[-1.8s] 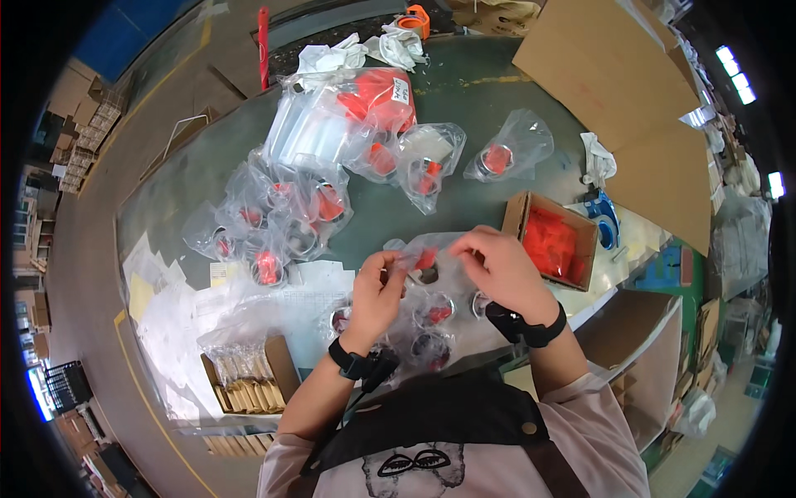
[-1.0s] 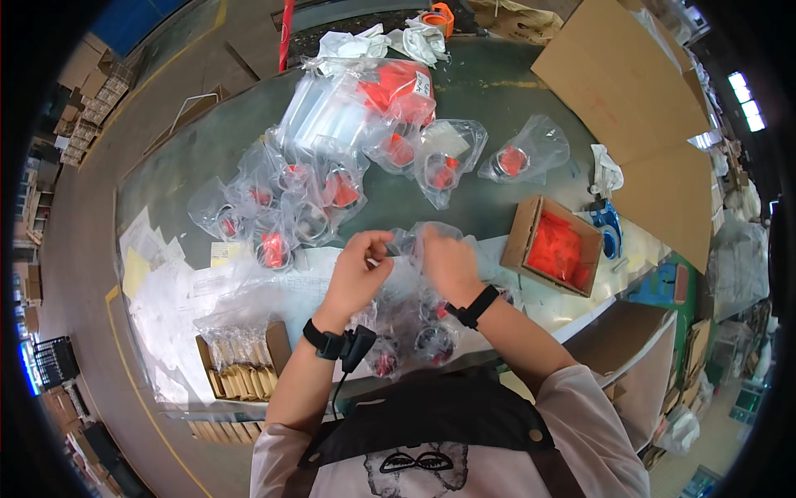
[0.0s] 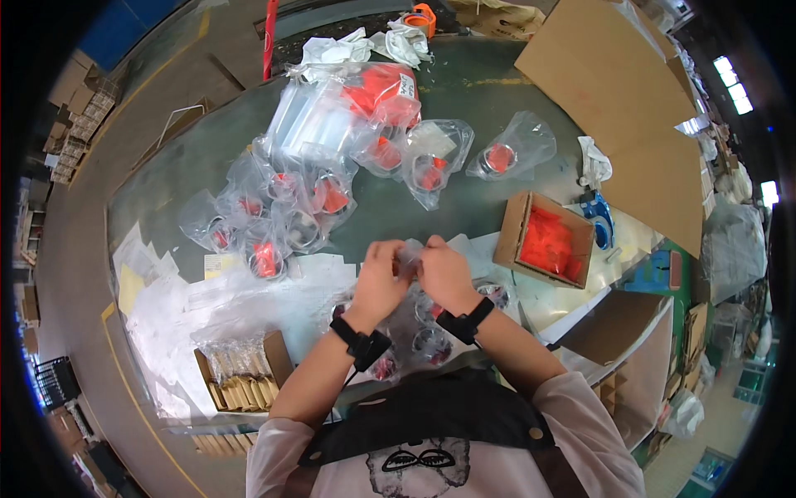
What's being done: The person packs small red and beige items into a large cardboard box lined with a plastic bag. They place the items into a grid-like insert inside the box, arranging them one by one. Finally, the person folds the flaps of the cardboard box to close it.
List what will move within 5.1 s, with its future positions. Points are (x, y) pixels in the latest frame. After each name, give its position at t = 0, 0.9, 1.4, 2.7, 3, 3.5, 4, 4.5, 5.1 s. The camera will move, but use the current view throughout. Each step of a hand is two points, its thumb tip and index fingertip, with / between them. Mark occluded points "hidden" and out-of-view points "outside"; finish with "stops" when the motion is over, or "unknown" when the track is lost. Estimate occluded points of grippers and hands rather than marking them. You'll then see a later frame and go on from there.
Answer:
bagged metal cup with red piece: (409, 260) (384, 279) hidden (365, 279) stops
bagged metal cup with red piece: (429, 172) (429, 172) (425, 241) (416, 268) stops
bagged metal cup with red piece: (501, 157) (501, 157) (501, 157) (444, 210) (467, 222) (451, 221) (465, 223) (451, 222) (453, 218)
left hand: (410, 266)/(403, 248) (383, 272)/(385, 253) (416, 255)/(414, 249) (431, 217)/(431, 222) (443, 228)/(443, 225) (455, 234)/(448, 234) (451, 231)/(446, 231) (426, 229)/(423, 215) (442, 241)/(435, 216)
right hand: (419, 265)/(421, 260) (453, 179)/(473, 142) (441, 237)/(445, 225) (460, 238)/(449, 210) (498, 243)/(492, 222) (464, 237)/(468, 234) (469, 231)/(460, 229) (469, 230)/(457, 232) (482, 224)/(478, 205)

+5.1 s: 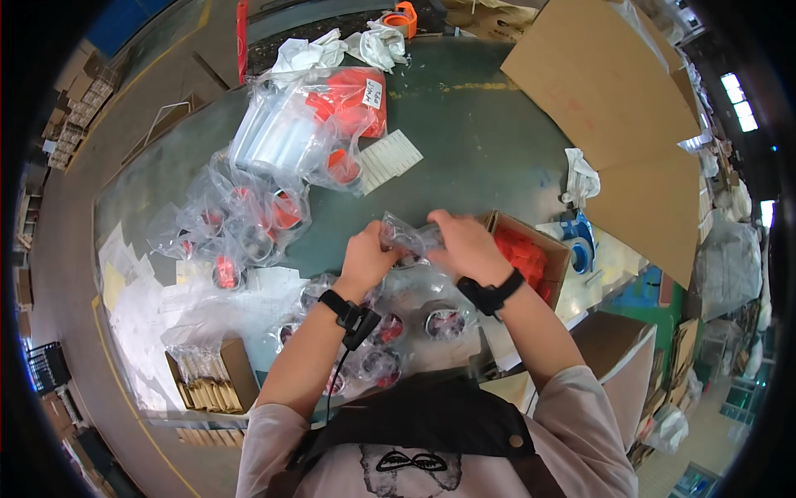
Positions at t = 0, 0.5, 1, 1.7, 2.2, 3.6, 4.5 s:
bagged metal cup with red piece: (408, 239) (397, 249) (396, 240) (439, 307) (440, 305) (578, 383) (578, 383)
bagged metal cup with red piece: (381, 366) (381, 366) (381, 366) (381, 366) (374, 361) (565, 414) (529, 402)
bagged metal cup with red piece: (332, 379) (332, 379) (332, 379) (329, 362) hidden (560, 455) (582, 424)
bagged metal cup with red piece: (445, 324) (445, 324) (445, 324) (437, 327) (421, 320) (555, 391) (555, 391)
left hand: (399, 260)/(394, 233) (385, 259)/(386, 256) (344, 283)/(338, 263) (351, 376)/(344, 355) (384, 400)/(377, 374) (561, 445)/(566, 436) (573, 436)/(572, 411)
right hand: (441, 246)/(438, 225) (424, 259)/(407, 247) (412, 264)/(395, 247) (444, 331)/(427, 283) (429, 344)/(440, 325) (566, 430)/(566, 416) (581, 422)/(581, 414)

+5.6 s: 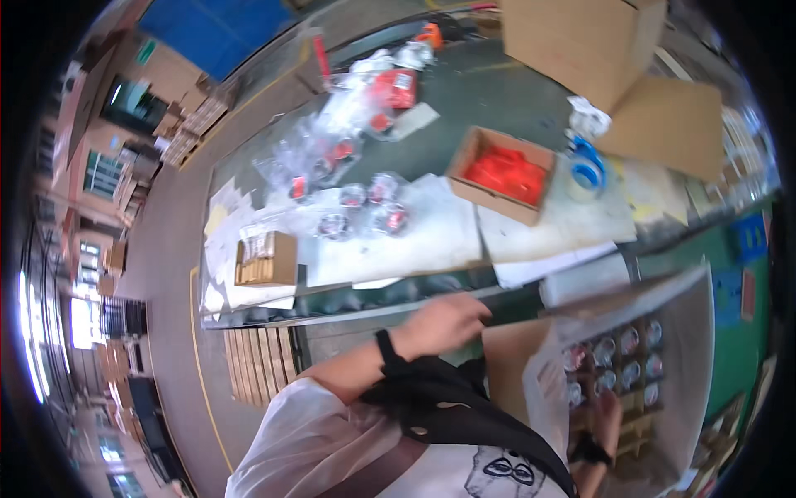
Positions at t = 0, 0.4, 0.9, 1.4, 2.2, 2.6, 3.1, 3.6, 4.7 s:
bagged metal cup with red piece: (352, 195) (352, 195) (362, 191) (357, 202) (611, 421) (571, 414) (596, 427) (596, 427) hidden
bagged metal cup with red piece: (384, 188) (384, 188) (395, 183) (641, 417) (637, 404) (637, 404) (637, 404) (637, 404) hidden
bagged metal cup with red piece: (392, 219) (392, 219) (500, 328) (606, 444) (608, 418) (608, 409) (608, 409) (608, 409) hidden
bagged metal cup with red piece: (332, 224) (342, 229) (344, 229) (345, 229) (589, 436) (578, 415) (623, 442) (652, 421) hidden
bagged metal cup with red piece: (298, 188) (298, 188) hidden hidden hidden hidden hidden hidden (338, 231)
left hand: (477, 330)/(484, 311) (360, 241)/(352, 206) (364, 215)/(370, 203) (349, 212)/(349, 200) (582, 431)/(592, 419) (597, 398)/(587, 393) (616, 433)/(612, 419) (540, 401)/(543, 391) (334, 240)/(336, 235)
right hand: (596, 404)/(604, 391) (443, 278)/(456, 243) (380, 210)/(390, 201) (627, 430)/(624, 425) (624, 423)/(612, 408) (571, 422)/(578, 411) (611, 447)/(636, 427) (654, 423)/(648, 422) (346, 230)/(332, 222)

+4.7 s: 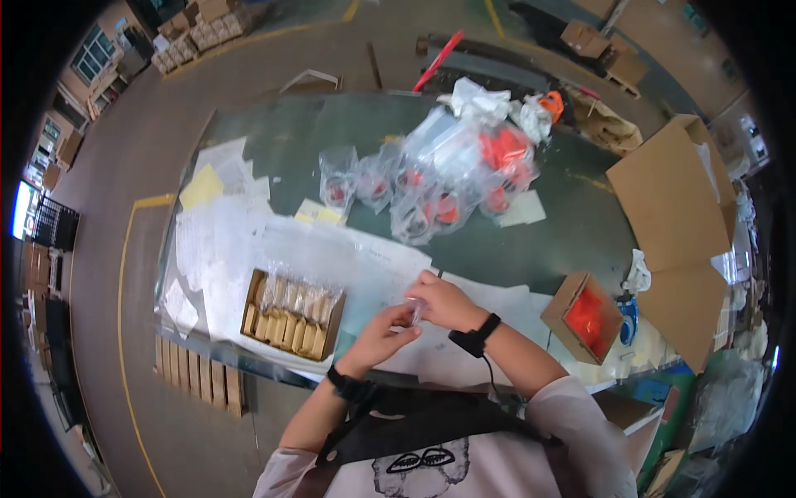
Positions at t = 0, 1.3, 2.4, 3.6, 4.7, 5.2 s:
bagged metal cup with red piece: (445, 209) (445, 209) (445, 209) (445, 209) (448, 266) (438, 316)
bagged metal cup with red piece: (415, 310) (486, 325) (523, 317) stops
bagged metal cup with red piece: (413, 222) (413, 263) (430, 337) (419, 342) hidden hidden
left hand: (413, 326)/(410, 313) (422, 281)/(414, 282) (420, 333)/(414, 343) (419, 356)/(421, 340) (441, 311)/(426, 308) (422, 328)/(428, 315)
right hand: (422, 310)/(408, 294) (476, 321)/(479, 310) (446, 334)/(448, 334) (428, 348)/(431, 335) (471, 313)/(483, 297) (451, 333)/(444, 327)

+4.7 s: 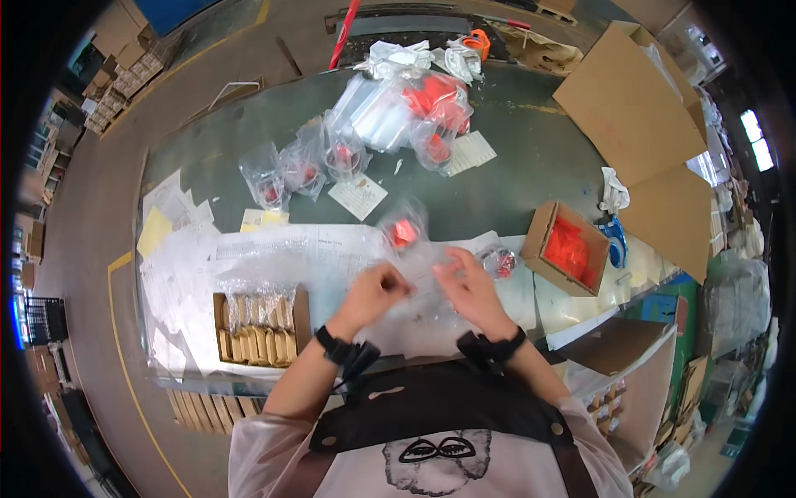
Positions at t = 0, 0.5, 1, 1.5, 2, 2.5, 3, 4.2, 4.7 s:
bagged metal cup with red piece: (435, 148) (435, 148) (435, 148) (435, 148) (435, 148) (435, 148) (430, 142) (394, 306) (402, 299)
bagged metal cup with red piece: (402, 233) (403, 288) (408, 299) (407, 298) (397, 306) (404, 297) (385, 331) hidden (389, 337)
left hand: (407, 282)/(391, 283) (390, 304)/(393, 289) (397, 329)/(391, 272) (402, 330)/(404, 283) (395, 319)/(396, 307) (404, 317)/(400, 297) (395, 316)/(379, 292) (403, 329)/(391, 293) (401, 314)/(402, 284)
right hand: (437, 276)/(448, 255) (418, 303)/(411, 298) (429, 306)/(415, 305) (454, 305)/(442, 296) (408, 309)/(410, 304) (425, 316)/(416, 305) (425, 162)/(428, 146) (414, 305)/(412, 302) (424, 304)/(413, 295)

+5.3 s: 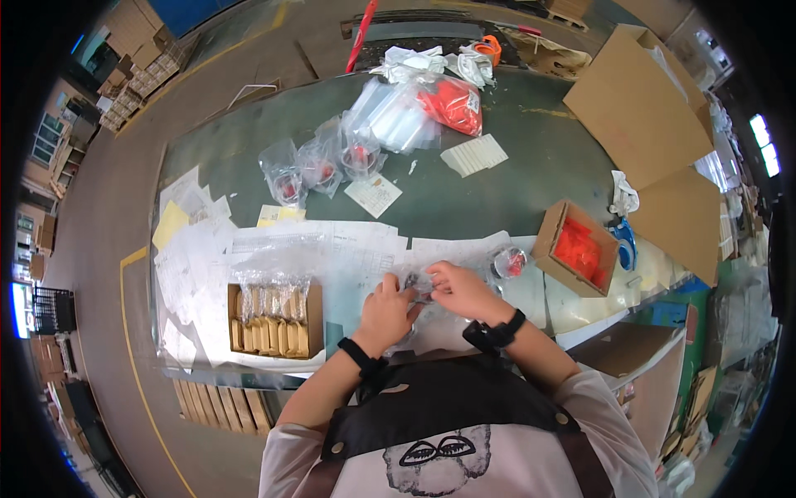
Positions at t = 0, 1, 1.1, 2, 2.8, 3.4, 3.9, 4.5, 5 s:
bagged metal cup with red piece: (420, 286) hidden hidden hidden (488, 245) stops
bagged metal cup with red piece: (359, 156) (353, 152) (360, 177) (437, 269) (445, 216) stops
bagged metal cup with red piece: (323, 172) (323, 172) (323, 172) (323, 172) (323, 172) (323, 172) (323, 172) (358, 204) (403, 297)
bagged metal cup with red piece: (287, 187) (287, 187) (287, 187) (287, 187) (293, 192) (409, 276) (412, 269) (451, 261) (461, 262)
left hand: (415, 306)/(412, 291) (391, 257)/(382, 237) (377, 247)/(357, 223) (424, 293)/(421, 279) (321, 205)/(316, 205) (409, 296)/(407, 290) (409, 289)/(409, 263) (360, 214)/(354, 215) (409, 313)/(402, 297)
right hand: (437, 287)/(429, 276) (369, 161)/(367, 147) (377, 186)/(376, 175) (444, 260)/(434, 254) (443, 272)/(438, 259) (422, 287)/(417, 265) (428, 287)/(426, 271) (438, 276)/(443, 242) (412, 291)/(412, 285)

